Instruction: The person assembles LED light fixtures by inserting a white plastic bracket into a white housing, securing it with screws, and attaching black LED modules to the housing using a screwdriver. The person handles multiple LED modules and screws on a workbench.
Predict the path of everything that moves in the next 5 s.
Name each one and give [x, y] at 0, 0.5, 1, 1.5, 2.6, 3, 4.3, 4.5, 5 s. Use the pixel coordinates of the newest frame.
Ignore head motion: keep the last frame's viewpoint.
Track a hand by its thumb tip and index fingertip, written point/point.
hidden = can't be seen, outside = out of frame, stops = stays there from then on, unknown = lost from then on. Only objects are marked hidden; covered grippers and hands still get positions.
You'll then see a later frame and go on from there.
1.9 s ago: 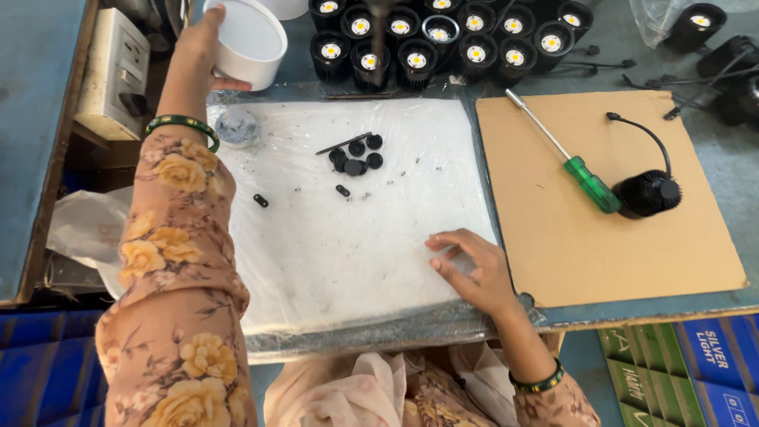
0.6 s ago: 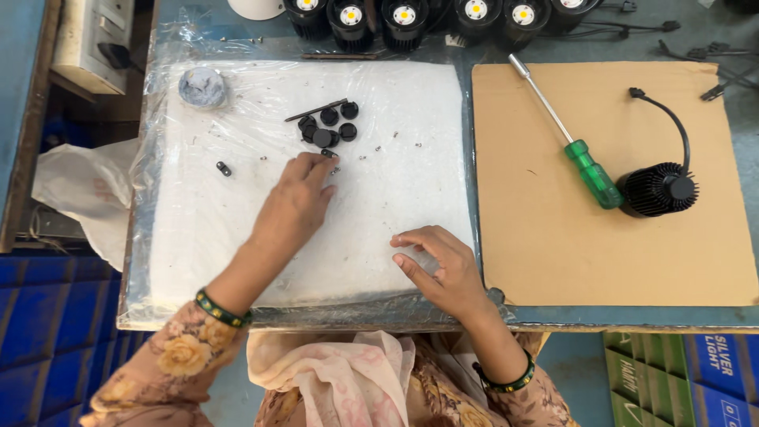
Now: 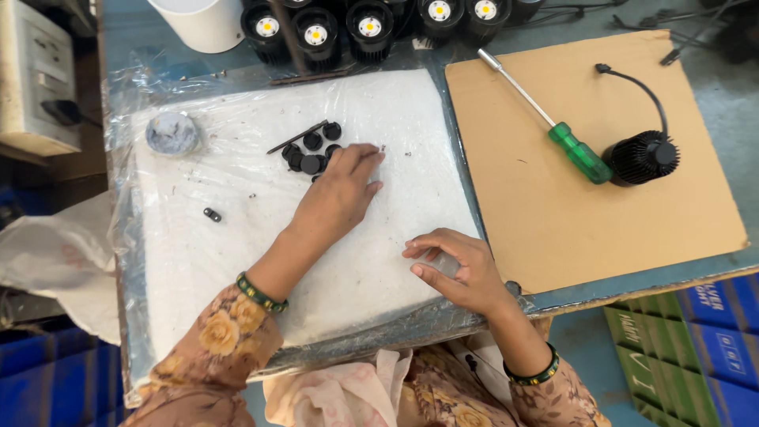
bunch of tiny screws: [381, 151] hidden hidden hidden hidden hidden hidden [224, 91] [224, 91]
left hand: [374, 186]/[377, 155] [329, 219]/[345, 196] [335, 200]/[345, 189] [335, 192]/[343, 183] [389, 142]/[389, 137] [407, 146]/[410, 140] [218, 51]/[211, 47] [218, 59]/[225, 53] [244, 203]/[231, 195]
right hand: [415, 266]/[413, 245] [419, 258]/[419, 241] [420, 252]/[420, 238] [418, 252]/[418, 237] [418, 258]/[417, 244] [419, 259]/[417, 245] [421, 253]/[419, 239] [421, 254]/[419, 240] [416, 261]/[415, 248]

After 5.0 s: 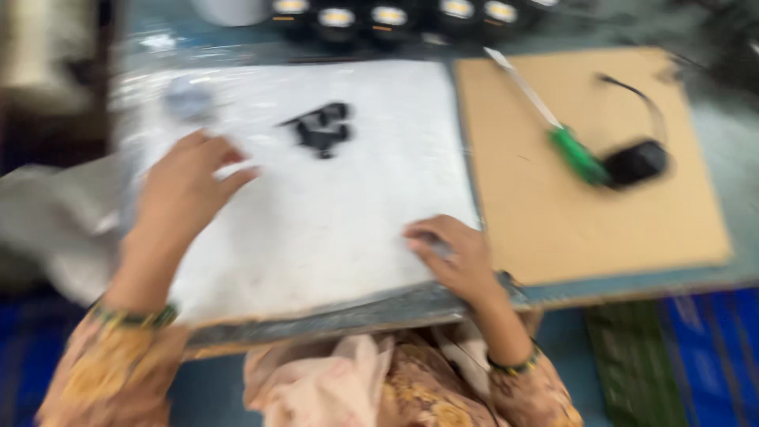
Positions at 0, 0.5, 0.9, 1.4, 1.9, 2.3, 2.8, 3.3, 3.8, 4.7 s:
black LED module with cable: [634, 164] [634, 164] [634, 164] [623, 167] [628, 167] [634, 173] [462, 237] [446, 254] [453, 262] [449, 253]
left hand: [247, 171]/[235, 162] [302, 157]/[302, 153] [435, 242]/[413, 243] [433, 241]/[417, 241] [433, 239]/[417, 240] [434, 239]/[418, 239] [428, 222]/[432, 204] [436, 291]/[467, 218] [449, 299]/[473, 236] [447, 293]/[469, 229]
right hand: [411, 242]/[411, 230] [398, 249]/[400, 235] [520, 212]/[526, 206] [651, 162]/[660, 154] [604, 170]/[659, 147] [607, 178]/[666, 150] [453, 264]/[477, 201] [450, 291]/[469, 239] [471, 277]/[475, 245] [467, 266]/[465, 235]

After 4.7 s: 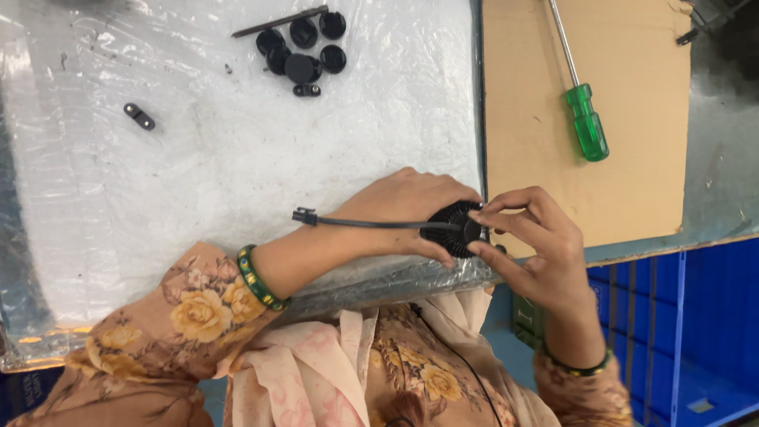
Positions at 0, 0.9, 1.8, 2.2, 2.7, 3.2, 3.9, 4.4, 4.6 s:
black LED module with cable: [454, 229] [457, 239] [542, 226] stops
left hand: [450, 272]/[476, 202] [453, 277]/[480, 208] [503, 255]/[553, 198] [539, 232]/[553, 198] [535, 207]/[550, 201] [538, 209]/[553, 200] [544, 196]/[555, 191] [549, 197]/[559, 192] [551, 196]/[559, 193]
right hand: [471, 244]/[476, 212] [476, 247]/[480, 219] [552, 243]/[563, 216] [549, 245]/[559, 214] [551, 247]/[561, 216] [551, 245]/[563, 222] [549, 246]/[576, 217] [565, 252]/[580, 226] [574, 253]/[579, 228]

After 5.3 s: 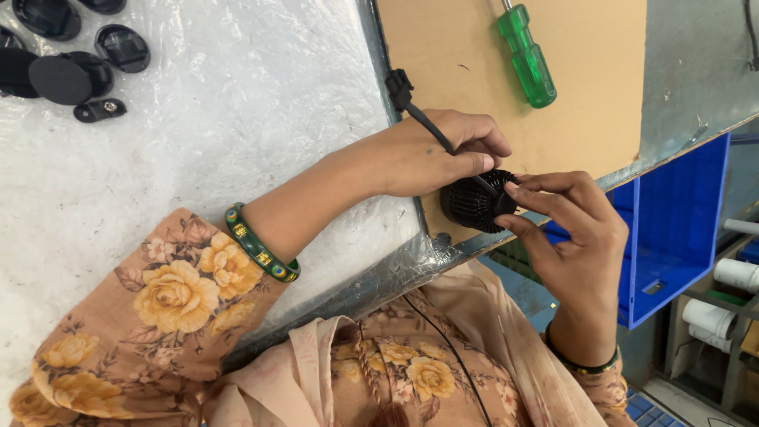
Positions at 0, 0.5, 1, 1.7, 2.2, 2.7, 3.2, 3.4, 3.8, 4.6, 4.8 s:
black LED module with cable: [479, 199] [477, 201] [465, 187] [450, 152] [463, 152] [472, 134] [479, 80] [482, 92] [487, 115] [474, 136] [475, 136]
green-handled screwdriver: hidden hidden hidden hidden hidden [559, 12] [584, 49] [596, 67] [615, 96] [698, 159] [723, 184]
left hand: [487, 162]/[498, 150] [486, 167]/[490, 149] [454, 53]/[459, 40] [428, 207]/[469, 151] [458, 193]/[469, 149] [460, 169]/[481, 139] [485, 106]/[518, 51] [490, 72]/[504, 53] [486, 128]/[489, 103] [483, 148]/[469, 130] [482, 148]/[468, 130]
right hand: [500, 218]/[513, 183] [505, 216]/[508, 186] [481, 208]/[483, 144] [452, 164]/[460, 121] [542, 42]/[554, 26] [548, 34]/[560, 18] unknown

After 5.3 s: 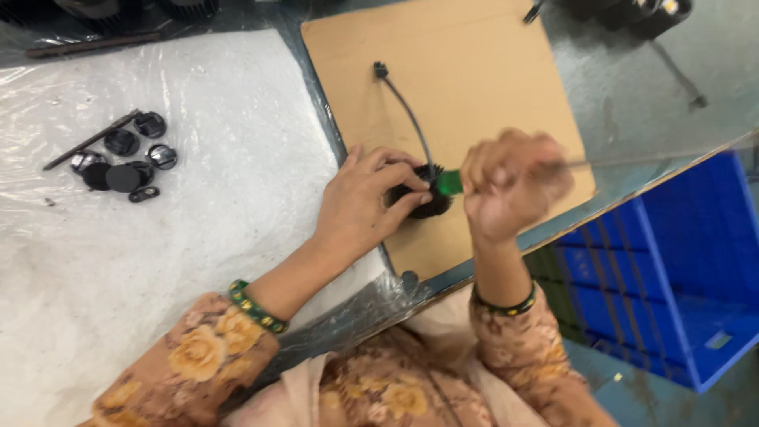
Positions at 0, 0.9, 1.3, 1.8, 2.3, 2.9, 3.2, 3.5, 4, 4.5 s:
green-handled screwdriver: [504, 173] [641, 203] [504, 172] [705, 280] [649, 252] [561, 208] [535, 198] [480, 153] [624, 248] [525, 185]
left hand: [427, 197]/[416, 188] [426, 197]/[414, 191] [423, 200]/[419, 179] [430, 239]/[426, 174] [431, 237]/[427, 171] [429, 237]/[425, 172] [429, 237]/[423, 173] [417, 238]/[416, 170] stops
right hand: [542, 164]/[515, 182] outside/[657, 208] [550, 152]/[517, 176] outside outside/[685, 262] [642, 195]/[582, 214] [580, 179]/[540, 206] [477, 133]/[474, 120] outside/[671, 264] [554, 164]/[513, 189]

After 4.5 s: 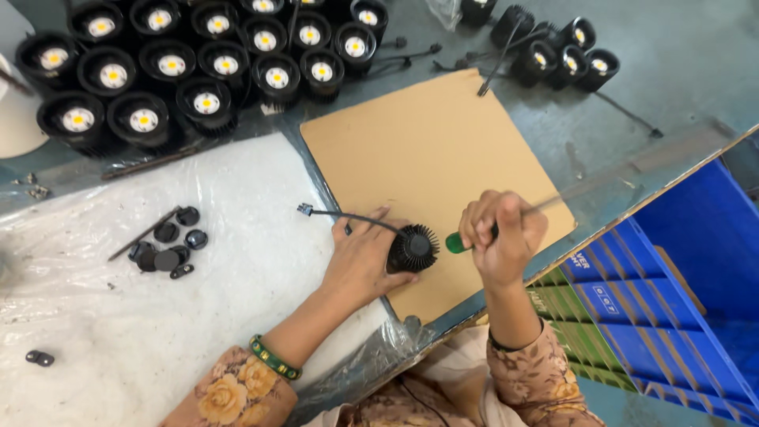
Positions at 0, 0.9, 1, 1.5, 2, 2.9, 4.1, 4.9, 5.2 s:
black LED module with cable: [412, 249] [386, 228] [388, 228] [382, 222] [393, 218] [393, 218] [393, 218] hidden hidden
green-handled screwdriver: [498, 225] [455, 196] [454, 194] [514, 197] [445, 249] [494, 203] [492, 206] [488, 207] [485, 209]
left hand: [414, 282]/[408, 228] [400, 250]/[383, 197] [400, 252]/[381, 197] [395, 246]/[386, 192] [389, 268]/[413, 268] [362, 230]/[373, 213] [366, 221]/[370, 210] [460, 204]/[447, 149] [432, 204]/[424, 182]
right hand: [516, 205]/[491, 230] [444, 185]/[438, 171] [440, 186]/[436, 171] [512, 175]/[509, 167] [435, 239]/[426, 233] [484, 195]/[491, 165] [480, 199]/[487, 172] [478, 199]/[484, 172] [475, 205]/[480, 175]

